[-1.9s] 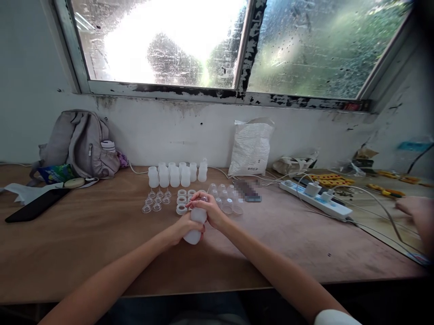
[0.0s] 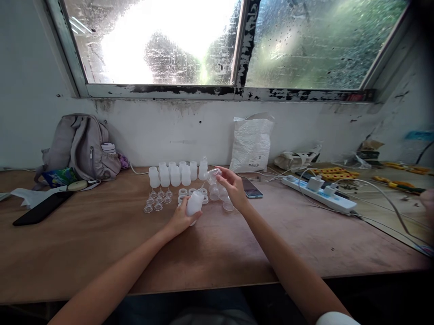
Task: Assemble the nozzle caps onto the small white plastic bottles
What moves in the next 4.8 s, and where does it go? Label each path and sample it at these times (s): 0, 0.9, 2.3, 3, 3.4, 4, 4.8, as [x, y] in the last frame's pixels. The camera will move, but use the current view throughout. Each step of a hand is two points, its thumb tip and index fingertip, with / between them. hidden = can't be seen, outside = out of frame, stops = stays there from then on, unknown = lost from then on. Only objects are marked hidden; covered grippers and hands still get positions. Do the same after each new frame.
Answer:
small white plastic bottle: [193, 208] [197, 210] [201, 223] [191, 202] [185, 199] [200, 173] [195, 177]
white screw ring with nozzle: [196, 199] [205, 203] [212, 224] [198, 191] [191, 189] [202, 163] [196, 168]
clear dome cap: [212, 177] [211, 199] [219, 224] [202, 187] [194, 185] [202, 158] [196, 164]
left hand: [201, 212]/[195, 200] [203, 219]/[201, 203] [205, 234]/[207, 217] [201, 208]/[193, 198] [192, 204]/[186, 193] [188, 203]/[188, 191] [196, 216]/[198, 207]
right hand: [217, 175]/[214, 167] [212, 198]/[208, 195] [215, 236]/[211, 221] [199, 201]/[196, 192] [186, 195]/[186, 187] [198, 167]/[203, 160] [197, 173]/[200, 166]

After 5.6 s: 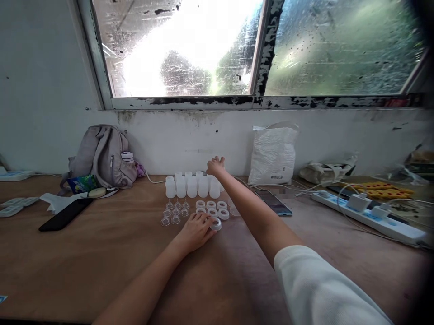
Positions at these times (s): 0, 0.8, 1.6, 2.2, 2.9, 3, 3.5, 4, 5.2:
small white plastic bottle: [210, 175] [209, 158] [188, 211] stops
white screw ring: [215, 224] [215, 224] [215, 224] [214, 224] [212, 241] [212, 240] [212, 237] [211, 235] [214, 234]
clear silicone nozzle: hidden hidden [175, 211] [209, 238] [209, 240] [209, 240] [211, 237] [211, 235] [214, 234]
left hand: [216, 231]/[217, 221] [183, 214]/[180, 210] [179, 214]/[177, 210] [216, 249]/[215, 236] [213, 256]/[209, 234] [213, 254]/[209, 234] [216, 250]/[216, 231] [215, 247]/[216, 227] [219, 246]/[218, 228]
right hand: [209, 170]/[209, 167] [211, 148]/[210, 149] [193, 203]/[190, 199] [217, 228]/[217, 224] [215, 243]/[212, 236] [214, 238]/[213, 237] [213, 236]/[213, 234] [216, 232]/[215, 232] [218, 228]/[219, 231]

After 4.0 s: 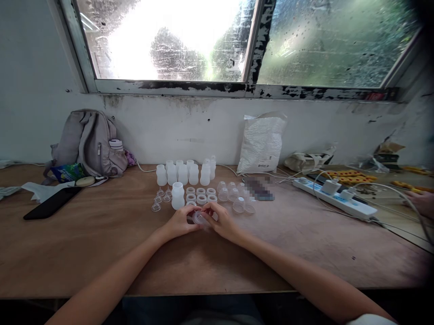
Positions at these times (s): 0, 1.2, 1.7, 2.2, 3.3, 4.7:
white screw ring: [199, 218] [202, 216] [206, 217] [203, 212] [207, 210] [203, 213]
clear silicone nozzle: [199, 218] [202, 216] [205, 216] [203, 212] [207, 212] [203, 213]
left hand: [203, 227]/[204, 211] [206, 227]/[206, 211] [208, 222]/[206, 221] [202, 215]/[201, 213] [205, 210]/[206, 208] [202, 213]/[201, 211]
right hand: [203, 214]/[202, 214] [205, 211]/[207, 214] [207, 209]/[207, 213] [206, 214]/[203, 210] [212, 211]/[209, 209] [208, 218]/[207, 212]

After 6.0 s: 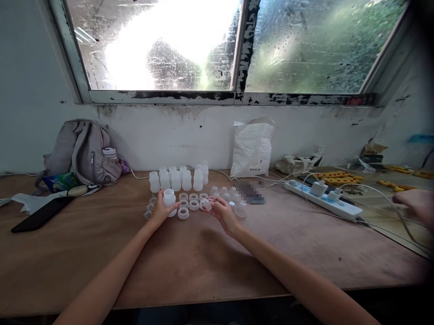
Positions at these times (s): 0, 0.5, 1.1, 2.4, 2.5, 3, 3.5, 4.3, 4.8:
small white plastic bottle: [170, 202] [190, 223] [188, 232] [188, 229] [188, 230] [199, 238] [188, 224] [181, 207] [191, 215]
white screw ring: [205, 205] [199, 211] [202, 219] [200, 214] [200, 214] [202, 220] [190, 209] [182, 199] [194, 205]
clear silicone nozzle: [207, 206] [201, 208] [206, 215] [204, 210] [204, 210] [203, 215] hidden hidden [194, 202]
left hand: [179, 202]/[169, 191] [200, 229]/[200, 213] [200, 237]/[203, 226] [200, 230]/[201, 224] [200, 229]/[200, 224] [212, 235]/[212, 230] [195, 221]/[195, 218] [189, 211]/[184, 197] [202, 220]/[191, 205]
right hand: [210, 202]/[209, 201] [204, 211]/[200, 204] [202, 216]/[208, 217] [205, 207]/[202, 207] [204, 209]/[200, 206] [195, 211]/[196, 214] [184, 201]/[187, 200] [175, 195]/[178, 195] [225, 203]/[231, 201]

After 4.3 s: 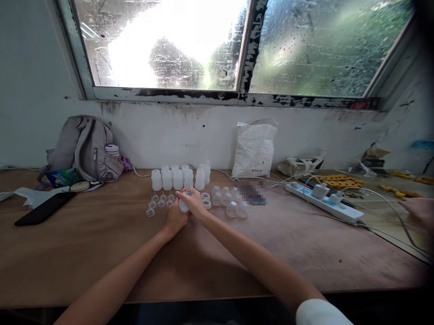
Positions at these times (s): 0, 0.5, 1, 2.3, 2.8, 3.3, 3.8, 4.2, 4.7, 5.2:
small white plastic bottle: [183, 206] [194, 213] [196, 216] [198, 215] [197, 216] [195, 224] [197, 231] [198, 235] [206, 217] [194, 200]
white screw ring: [184, 198] [196, 204] [196, 205] [201, 203] [215, 216] [214, 226] [217, 232] [219, 235] [224, 209] [212, 199]
clear silicone nozzle: hidden [197, 201] [197, 202] [202, 199] [219, 215] [219, 226] [222, 232] [224, 235] [229, 208] [216, 198]
clear dome cap: [231, 209] [231, 209] [214, 186] [202, 198] [221, 215] [221, 226] [223, 232] [225, 235] [230, 208] [217, 197]
left hand: [192, 210]/[186, 196] [204, 219]/[193, 204] [203, 222]/[198, 206] [205, 228]/[202, 208] [200, 216]/[197, 210] [193, 214]/[193, 217] [195, 222]/[195, 222] [198, 229]/[197, 224] [207, 221]/[207, 207] [189, 188]/[192, 193]
right hand: [178, 193]/[181, 193] [227, 202]/[233, 201] [215, 188]/[214, 177] [202, 212]/[201, 195] [220, 204]/[223, 217] [221, 218]/[223, 230] [225, 224]/[225, 235] [224, 225]/[225, 238] [225, 195]/[226, 203] [216, 187]/[218, 198]

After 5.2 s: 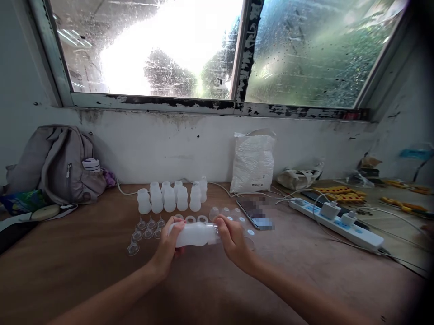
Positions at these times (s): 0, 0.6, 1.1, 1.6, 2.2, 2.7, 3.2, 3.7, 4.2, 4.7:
small white plastic bottle: [188, 235] [180, 222] [186, 190] [190, 181] [191, 188] stops
white screw ring: [211, 234] [202, 214] [198, 176] [192, 171] [191, 180] stops
clear silicone nozzle: [216, 234] [208, 211] [204, 171] [193, 167] [192, 175] stops
clear dome cap: [218, 234] [208, 212] [204, 171] [193, 167] [192, 175] stops
white screw ring: [178, 244] [178, 244] [178, 244] hidden hidden hidden [178, 242] [182, 251] [182, 243] [175, 253]
clear silicone nozzle: [133, 247] [133, 247] [133, 247] [133, 247] [133, 247] [133, 247] [133, 247] [135, 247] [171, 256] [172, 258]
left hand: [182, 221]/[186, 227] [176, 215]/[176, 214] [179, 229]/[171, 208] [180, 250]/[188, 245] [179, 249]/[188, 242] [179, 249]/[188, 242] [156, 221]/[156, 222] [135, 236]/[135, 241] [173, 252]/[172, 253] [168, 267]/[172, 241]
right hand: [217, 221]/[219, 235] [209, 203]/[205, 209] [205, 171]/[201, 166] [191, 167]/[191, 163] [188, 180]/[191, 176] [188, 174]/[186, 174] [189, 252]/[180, 243] [187, 256]/[186, 252] [188, 253]/[186, 237] [182, 261]/[173, 241]

